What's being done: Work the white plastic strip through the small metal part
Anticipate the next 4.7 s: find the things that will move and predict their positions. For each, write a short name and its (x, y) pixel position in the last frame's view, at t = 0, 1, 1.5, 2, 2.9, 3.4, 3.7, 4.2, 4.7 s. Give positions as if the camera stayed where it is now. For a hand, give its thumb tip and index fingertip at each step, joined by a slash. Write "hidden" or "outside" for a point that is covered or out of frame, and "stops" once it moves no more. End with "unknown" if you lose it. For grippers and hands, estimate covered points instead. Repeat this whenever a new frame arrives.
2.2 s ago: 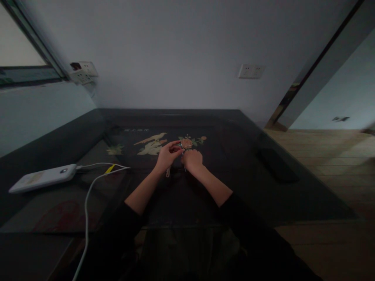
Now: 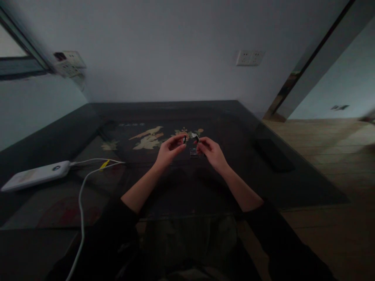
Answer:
left hand: (186, 146)/(186, 136) (188, 151)/(187, 137) stops

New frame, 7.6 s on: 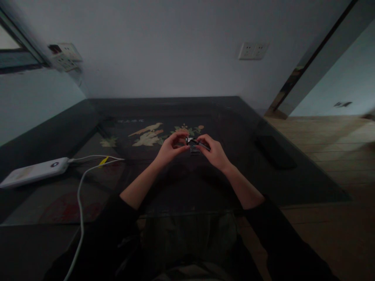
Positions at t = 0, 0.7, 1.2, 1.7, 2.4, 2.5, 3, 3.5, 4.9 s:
black and silver razor handle: (199, 144) (195, 150) (196, 152) (196, 154) (220, 140) (222, 141) (220, 145) (217, 146) (216, 148)
small razor blade cartridge: (187, 140) (187, 140) (188, 141) (188, 142) (218, 126) (220, 127) (216, 135) (213, 137) (212, 138)
left hand: (189, 147)/(188, 136) (187, 143)/(186, 139) (186, 143)/(188, 141) (187, 145)/(188, 142) (191, 152)/(194, 150) (192, 155)/(195, 154) (192, 158)/(196, 158) stops
right hand: (196, 146)/(196, 143) (192, 148)/(193, 149) (192, 150)/(192, 152) (191, 150)/(193, 152) (218, 135)/(216, 135) (220, 136)/(218, 135) (220, 141)/(219, 141) (216, 142)/(216, 142) (215, 144)/(217, 143)

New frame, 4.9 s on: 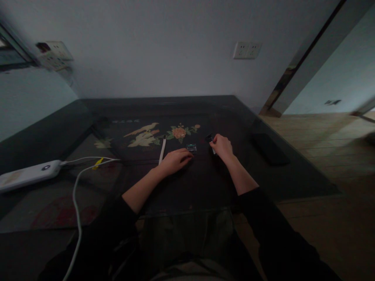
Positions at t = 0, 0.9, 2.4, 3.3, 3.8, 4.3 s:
left hand: (190, 159)/(193, 159) (190, 159)/(193, 159) (186, 152)/(188, 149) (186, 153)/(188, 150) (186, 150)/(189, 145) (187, 151)/(189, 149)
right hand: (211, 143)/(213, 142) (210, 145)/(214, 142) (191, 151)/(190, 149) (191, 150)/(190, 150) (190, 146)/(191, 148) (189, 147)/(193, 150)

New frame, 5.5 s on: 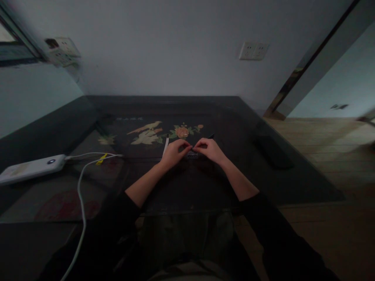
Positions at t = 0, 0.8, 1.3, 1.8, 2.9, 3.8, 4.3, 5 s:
small clear case with metal blades: (193, 154) (192, 154) (192, 154) (191, 153) (192, 153) (193, 151) (194, 151) (231, 146)
left hand: (190, 147)/(190, 148) (192, 158)/(192, 146) (191, 158)/(192, 147) (191, 158)/(191, 148) (191, 158)/(192, 148) (185, 153)/(187, 142) (168, 144)/(164, 143) (172, 147)/(173, 145)
right hand: (192, 149)/(195, 150) (193, 150)/(194, 151) (192, 151)/(193, 152) (192, 150)/(193, 150) (191, 153)/(193, 151) (191, 156)/(192, 147) (189, 159)/(190, 150) (227, 151)/(226, 143)

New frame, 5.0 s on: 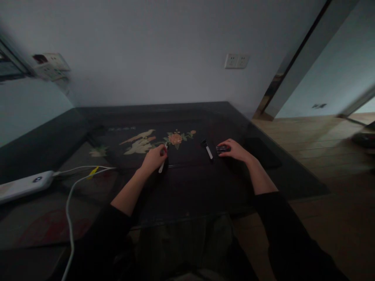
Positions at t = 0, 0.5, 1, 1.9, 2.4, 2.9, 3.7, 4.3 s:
white plastic strip: (163, 159) (190, 153) stops
left hand: (165, 155)/(167, 153) (190, 149)/(192, 149) (194, 149)/(193, 150) (195, 151)/(194, 151) (195, 150)/(194, 150) (180, 152)/(181, 150) (172, 152)/(169, 157) (170, 149)/(165, 155)
right hand: (220, 155)/(218, 147) (215, 148)/(217, 146) (208, 153)/(207, 149) (217, 155)/(217, 146) (216, 155)/(216, 146) (215, 152)/(216, 145) (206, 153)/(205, 150) (219, 145)/(220, 144)

